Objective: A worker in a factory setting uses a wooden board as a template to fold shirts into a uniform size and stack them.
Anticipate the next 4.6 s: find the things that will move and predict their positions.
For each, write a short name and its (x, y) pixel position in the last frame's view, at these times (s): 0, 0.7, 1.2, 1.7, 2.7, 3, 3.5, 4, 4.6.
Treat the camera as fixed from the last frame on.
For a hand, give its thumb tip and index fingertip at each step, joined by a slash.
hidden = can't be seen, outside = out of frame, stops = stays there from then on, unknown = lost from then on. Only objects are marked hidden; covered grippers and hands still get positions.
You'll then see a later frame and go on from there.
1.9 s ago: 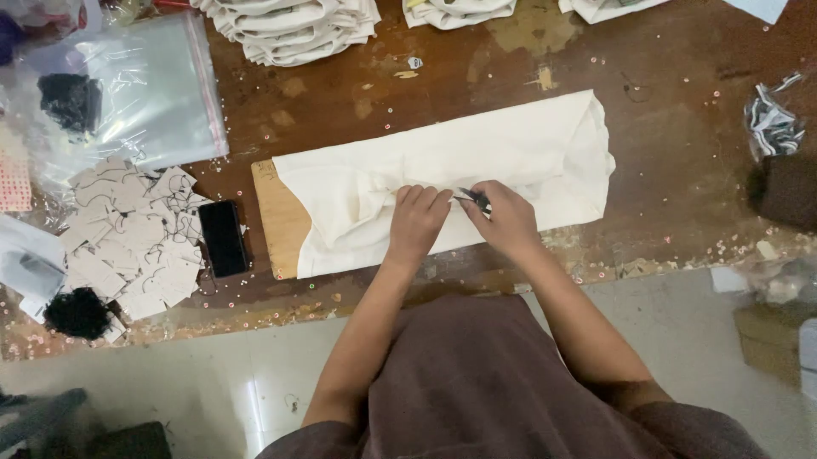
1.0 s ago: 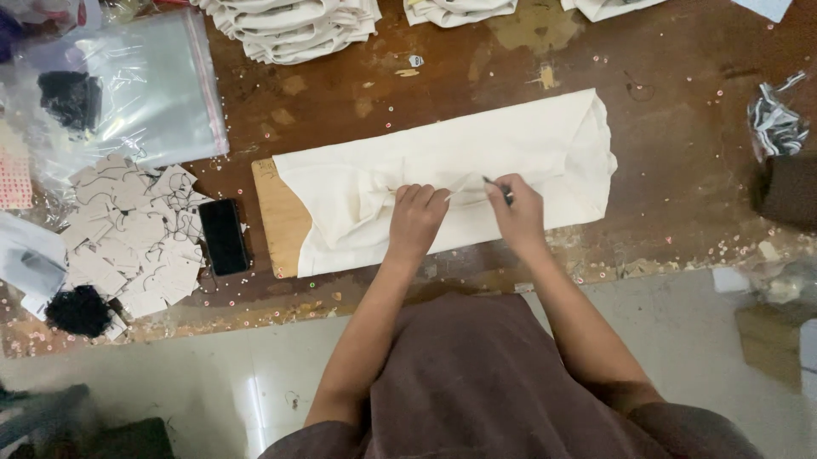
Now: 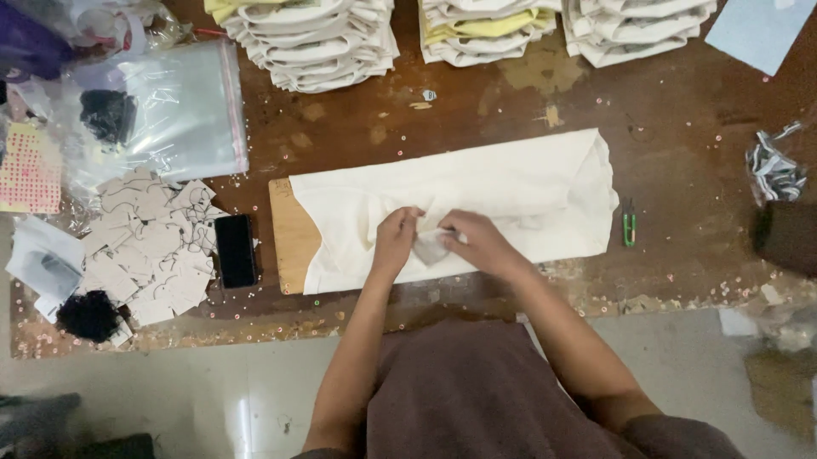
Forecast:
left hand: (412, 210)/(423, 213) (417, 209)/(419, 192) (432, 230)/(446, 226) (437, 238)/(440, 250) (433, 217)/(438, 218) (438, 217)/(443, 218) (445, 235)/(442, 227) (440, 230)/(447, 223) (432, 223)/(432, 216)
right hand: (441, 238)/(440, 237) (447, 228)/(445, 213) (434, 243)/(432, 235) (429, 260)/(433, 257) (446, 236)/(444, 229) (445, 235)/(445, 226) (452, 236)/(462, 209) (448, 240)/(442, 211) (447, 229)/(437, 212)

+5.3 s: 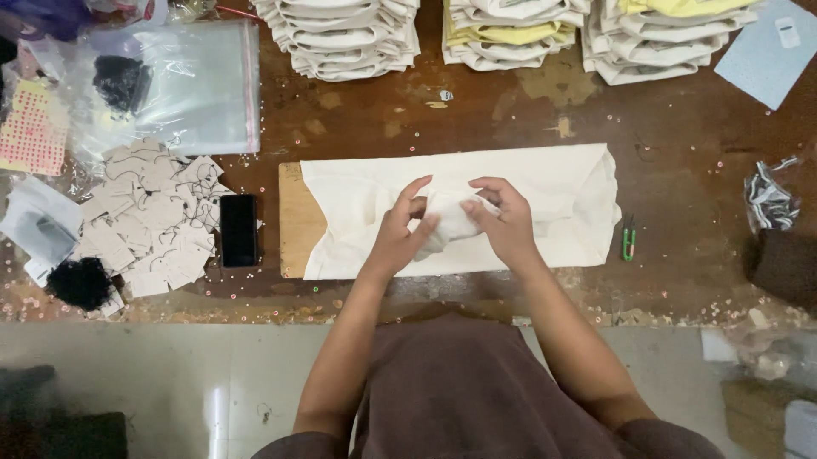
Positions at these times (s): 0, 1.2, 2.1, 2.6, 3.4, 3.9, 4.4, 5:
white long-sleeved shirt: (460, 210) (432, 210) (434, 202) (440, 200) (457, 207) (457, 207) (457, 207) (416, 217)
left hand: (438, 216)/(433, 179) (318, 226)/(325, 209) (313, 236)/(318, 249) (313, 230)/(321, 233) (406, 226)/(393, 200) (569, 208)/(573, 194) (599, 258)/(586, 228) (517, 265)/(512, 257)
right hand: (465, 204)/(471, 184) (341, 133)/(368, 116) (330, 110)/(354, 87) (357, 91)/(371, 71) (474, 173)/(479, 155) (666, 222)/(675, 205) (574, 183)/(567, 161) (532, 165)/(521, 175)

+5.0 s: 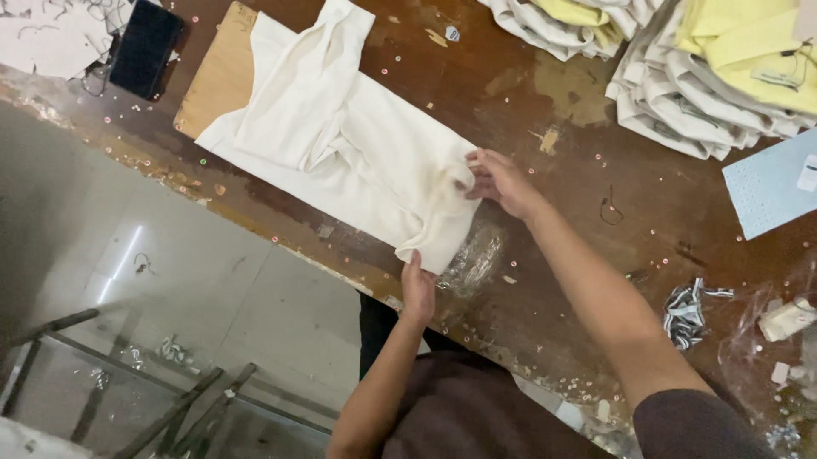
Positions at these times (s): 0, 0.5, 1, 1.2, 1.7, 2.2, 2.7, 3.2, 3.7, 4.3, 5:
white long-sleeved shirt: (342, 143) (331, 134) (265, 113) (246, 97) (234, 83) (265, 139) (281, 135) (248, 108) (195, 39) (216, 41) (260, 74)
wooden folding board: (221, 74) (221, 74) (221, 74) (221, 74) (300, 134) (359, 174) (400, 201) (484, 181) stops
beige hang tag with black string: hidden hidden hidden hidden hidden hidden hidden hidden hidden outside (226, 84)
left hand: (415, 247)/(419, 239) (437, 276)/(419, 229) (193, 126)/(207, 129) (175, 124)/(184, 142) (165, 175)/(172, 180) (256, 221)/(250, 220) (261, 205)/(270, 207) (218, 162)/(221, 173) outside outside (163, 118)/(179, 114)
right hand: (480, 152)/(467, 159) (445, 208)/(443, 193) (201, 63)/(204, 63) (211, 19)/outside (266, 26)/(263, 4) (332, 146)/(334, 132) (423, 229)/(426, 223) (271, 156)/(283, 115) (165, 86)/(194, 57) (198, 95)/(220, 64) (223, 145)/(220, 162)

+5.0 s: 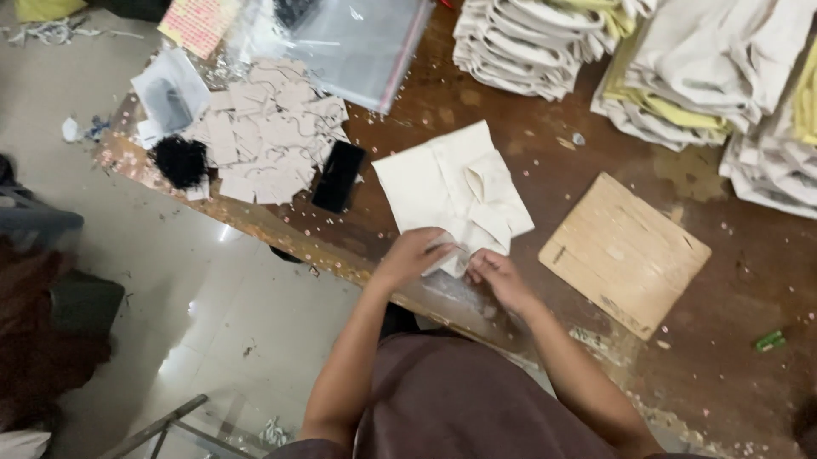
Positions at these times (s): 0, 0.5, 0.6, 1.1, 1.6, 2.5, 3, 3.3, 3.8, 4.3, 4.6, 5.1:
beige hang tag with black string: (439, 206) (555, 282) (523, 270) (509, 276) (502, 280) (492, 289) (490, 292) (489, 292) (487, 291) (494, 290) (491, 291) (494, 284)
left hand: (453, 248)/(450, 241) (468, 259)/(470, 247) (468, 255)/(469, 246) (485, 270)/(489, 271) (463, 238)/(465, 240) (483, 273)/(495, 255) (483, 273)/(494, 252) (484, 271)/(498, 253) (485, 272)/(498, 252) (490, 273)/(502, 257) (484, 271)/(495, 256) (492, 270)/(490, 255)
right hand: (472, 259)/(468, 272) (509, 279)/(507, 271) (503, 280)/(505, 271) (483, 269)/(476, 272) (484, 293)/(483, 282) (487, 275)/(483, 277) (489, 272)/(486, 275) (487, 268)/(485, 272) (489, 269)/(485, 273) stops

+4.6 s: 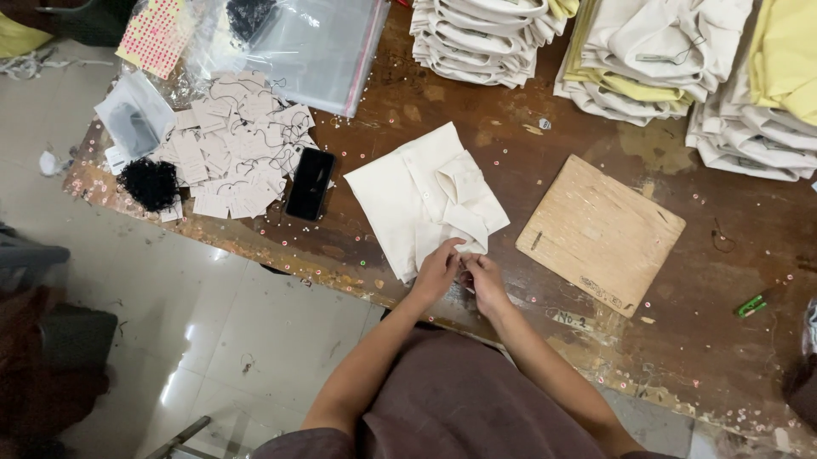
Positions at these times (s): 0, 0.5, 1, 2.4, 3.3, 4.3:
white long-sleeved shirt: (426, 201) (426, 200) (427, 181) outside outside hidden
beige hang tag with black string: (466, 279) (467, 272) hidden outside outside hidden
left hand: (455, 259)/(464, 244) (463, 257)/(460, 243) (423, 239)/(426, 216) outside (399, 165)/(390, 152) outside
right hand: (465, 259)/(461, 261) (466, 258)/(461, 260) (476, 263)/(469, 254) outside (432, 171)/(446, 153) outside

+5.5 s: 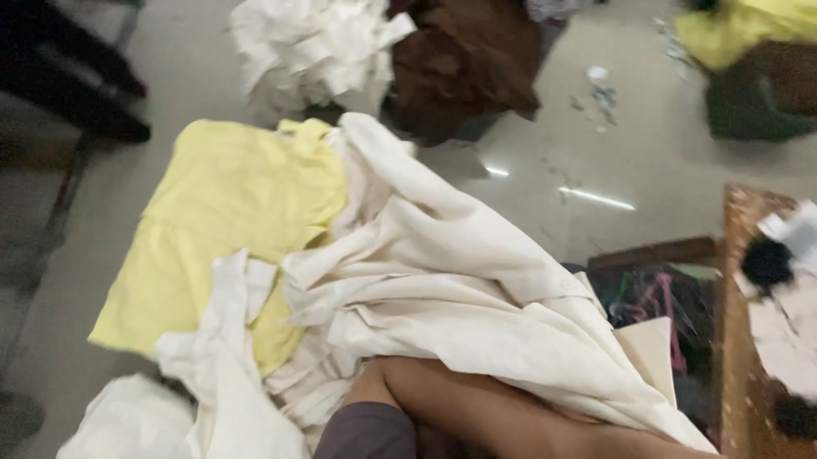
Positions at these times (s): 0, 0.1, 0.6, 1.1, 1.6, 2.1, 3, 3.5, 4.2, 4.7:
white long-sleeved shirt: (472, 293) (570, 320) outside outside outside outside outside outside stops
right hand: (516, 250)/(506, 240) (609, 295)/(597, 282) outside outside outside outside outside outside outside outside

